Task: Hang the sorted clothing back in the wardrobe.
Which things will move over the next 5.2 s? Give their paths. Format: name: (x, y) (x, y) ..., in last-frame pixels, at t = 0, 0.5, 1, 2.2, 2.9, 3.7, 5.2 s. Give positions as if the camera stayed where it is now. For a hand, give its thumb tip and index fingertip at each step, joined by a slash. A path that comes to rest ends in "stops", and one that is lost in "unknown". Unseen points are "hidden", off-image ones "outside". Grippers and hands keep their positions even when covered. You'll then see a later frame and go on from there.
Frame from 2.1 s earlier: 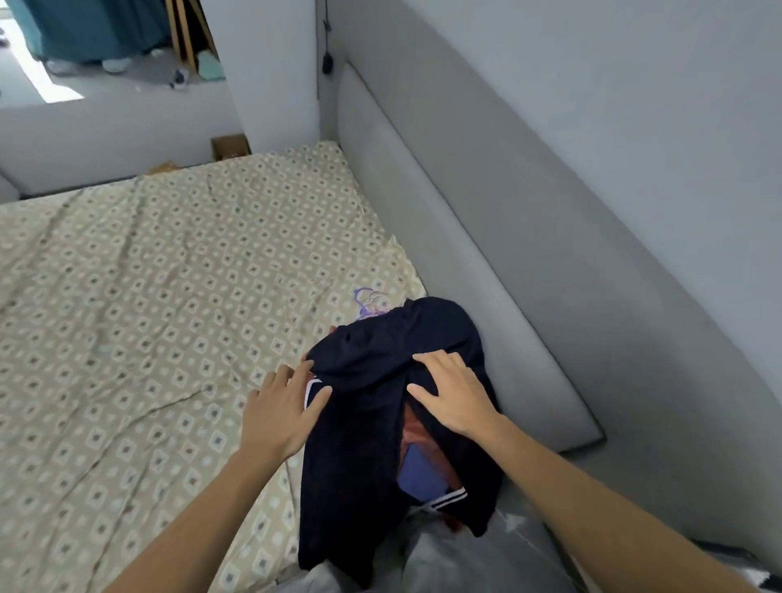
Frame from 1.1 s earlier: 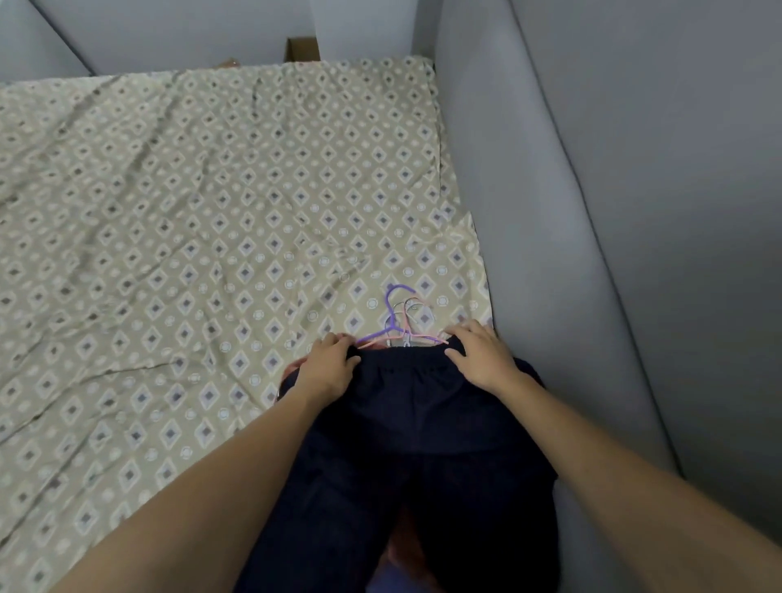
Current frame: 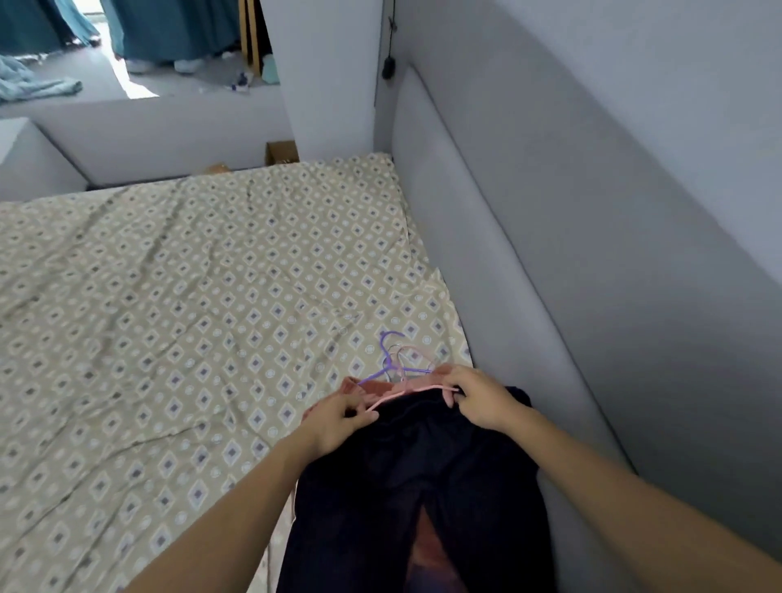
dark navy pants on pink hanger: (418, 471) outside hidden hidden hidden hidden hidden
left hand: (376, 414)/(356, 425) (345, 462)/(302, 473) unknown
right hand: (468, 395)/(454, 405) (493, 493)/(534, 543) unknown

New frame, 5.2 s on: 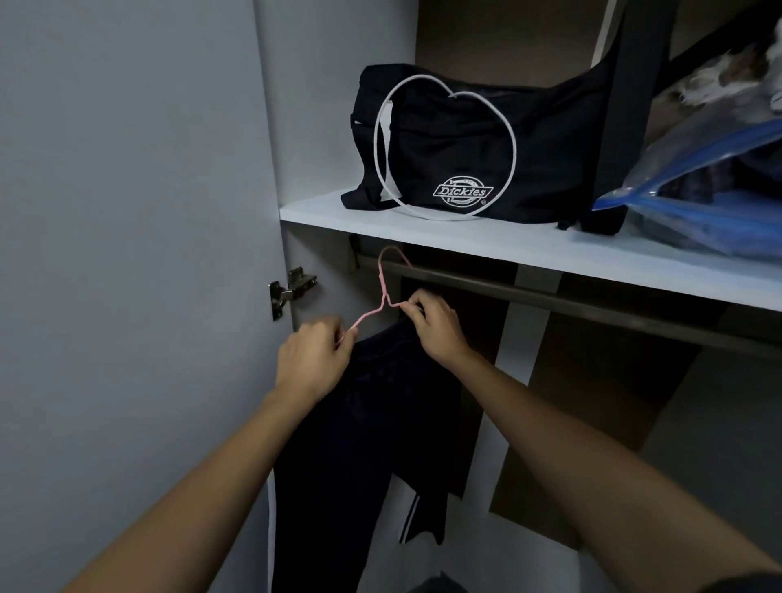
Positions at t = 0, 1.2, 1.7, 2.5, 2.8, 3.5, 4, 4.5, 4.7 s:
dark navy pants on pink hanger: (364, 422) (376, 394) (370, 402) (357, 387) (347, 362) stops
left hand: (352, 327)/(336, 347) (364, 334)/(350, 318) (352, 348)/(356, 316) (338, 371)/(332, 330) (337, 376)/(323, 341) outside/(77, 582) unknown
right hand: (403, 303)/(411, 315) (396, 291)/(401, 299) (381, 306)/(386, 297) (362, 306)/(366, 282) (361, 339)/(362, 314) (229, 542)/(215, 475) unknown

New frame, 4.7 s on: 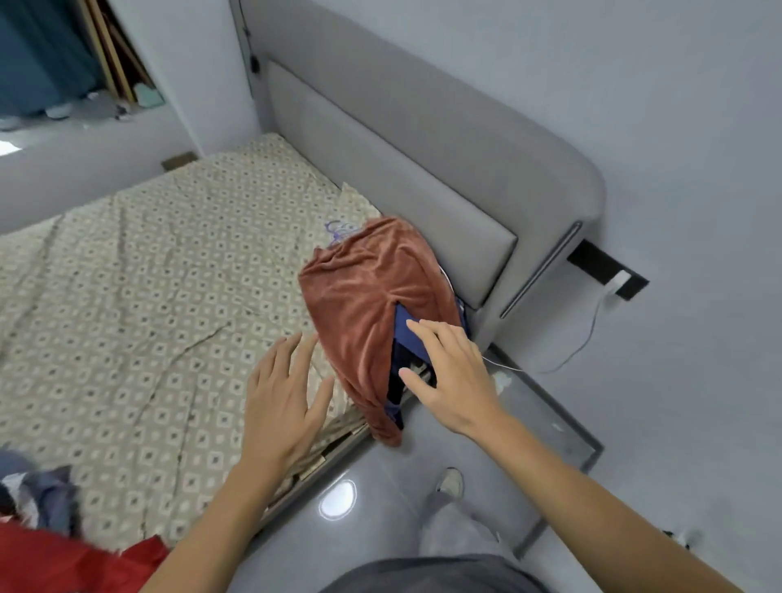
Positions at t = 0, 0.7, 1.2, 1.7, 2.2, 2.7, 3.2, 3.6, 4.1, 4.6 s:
rust fleece pants on purple hanger: (373, 293) (373, 293) (373, 293) (377, 290) (374, 280) (369, 240) (382, 225) (474, 312) outside outside
left hand: (326, 375)/(312, 336) (319, 239)/(303, 228) (327, 228)/(317, 232) (330, 245)/(320, 246) (326, 238)/(324, 245) (326, 185)/(323, 199) (371, 147)/(359, 160) (506, 209)/(480, 211) outside unknown
right hand: (404, 366)/(413, 322) (381, 216)/(381, 200) (357, 206)/(360, 199) (362, 226)/(366, 224) (359, 218)/(369, 217) (373, 171)/(384, 172) (450, 158)/(465, 167) (619, 292)/(637, 322) unknown

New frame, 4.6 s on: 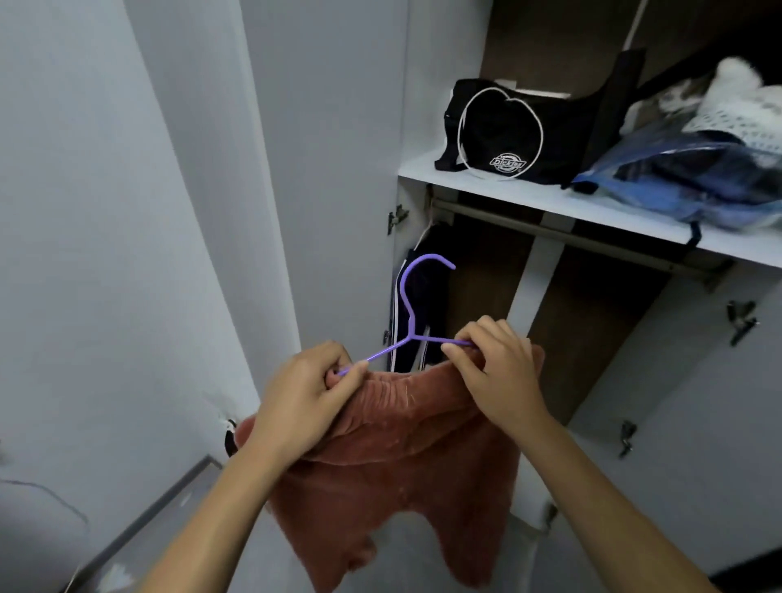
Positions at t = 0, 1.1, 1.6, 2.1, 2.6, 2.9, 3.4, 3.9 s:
rust fleece pants on purple hanger: (397, 465) (409, 343) (426, 313) (445, 305) (451, 301) (447, 295) (440, 293) (435, 290)
left hand: (363, 361)/(338, 381) (416, 284)/(403, 295) (428, 274)/(418, 278) (445, 256)/(438, 256) (450, 256)/(445, 251) (445, 255)/(441, 250) (440, 258)/(434, 254) (422, 260)/(424, 245)
right hand: (448, 345)/(458, 354) (448, 266)/(448, 269) (447, 245)/(449, 256) (459, 231)/(467, 247) (464, 228)/(475, 245) (460, 230)/(472, 246) (455, 232)/(456, 245) (436, 236)/(445, 223)

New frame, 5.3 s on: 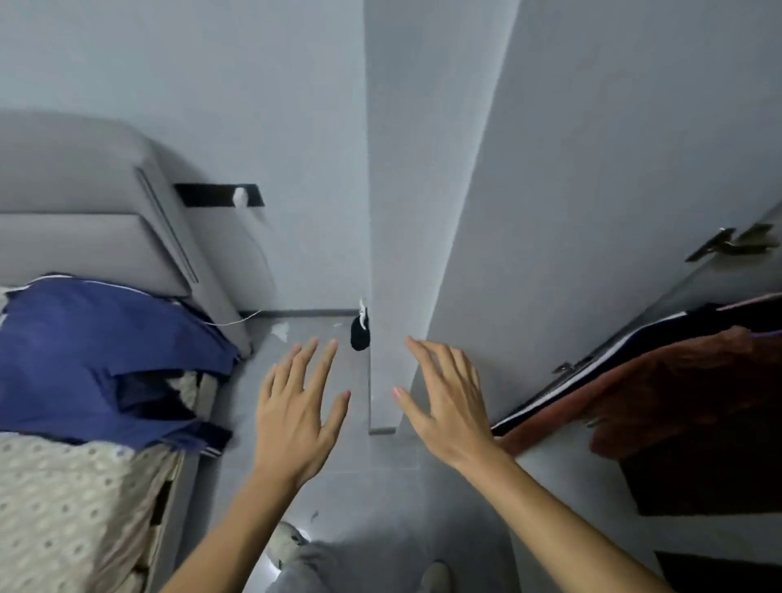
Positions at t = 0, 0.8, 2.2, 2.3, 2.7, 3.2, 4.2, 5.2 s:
blue pants on white hanger: (92, 355) (92, 355) (87, 356) (80, 353) (32, 337) outside (223, 387) (531, 518)
left hand: (343, 389)/(329, 344) outside outside outside outside outside (127, 301)/(131, 312) (599, 404)/(579, 403)
right hand: (399, 384)/(411, 338) outside outside/(10, 306) outside/(8, 305) outside outside (253, 353)/(297, 375) (768, 492)/(766, 560)

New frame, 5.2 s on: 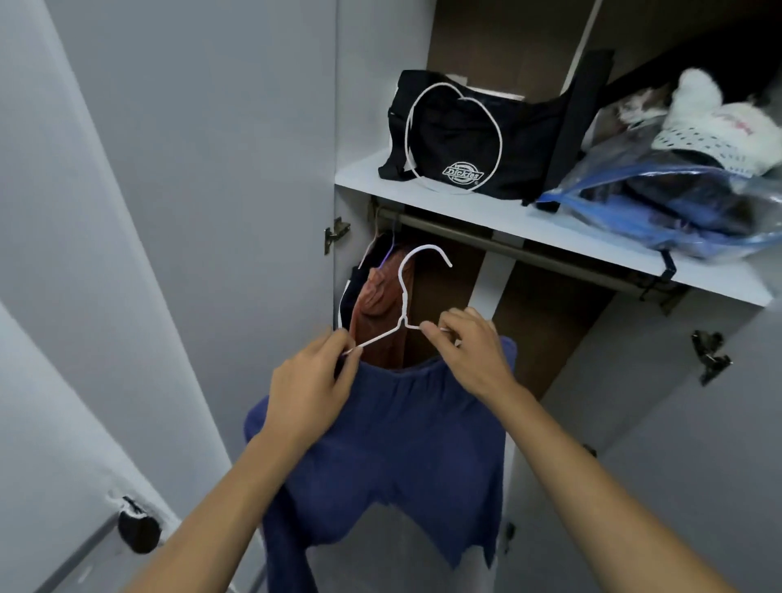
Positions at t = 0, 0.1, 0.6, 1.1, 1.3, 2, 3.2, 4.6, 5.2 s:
blue pants on white hanger: (391, 446) (393, 434) (389, 386) (400, 356) (404, 345) (402, 325) (381, 316) hidden hidden
left hand: (356, 349)/(349, 359) (358, 345)/(352, 353) (367, 326)/(369, 323) (395, 301)/(404, 286) (397, 294)/(404, 284) (395, 274)/(398, 267) (353, 316)/(342, 293) unknown
right hand: (426, 322)/(448, 346) (422, 319)/(448, 341) (421, 294)/(437, 313) (433, 274)/(438, 285) (433, 270)/(439, 280) (422, 256)/(430, 264) (386, 300)/(388, 278) unknown

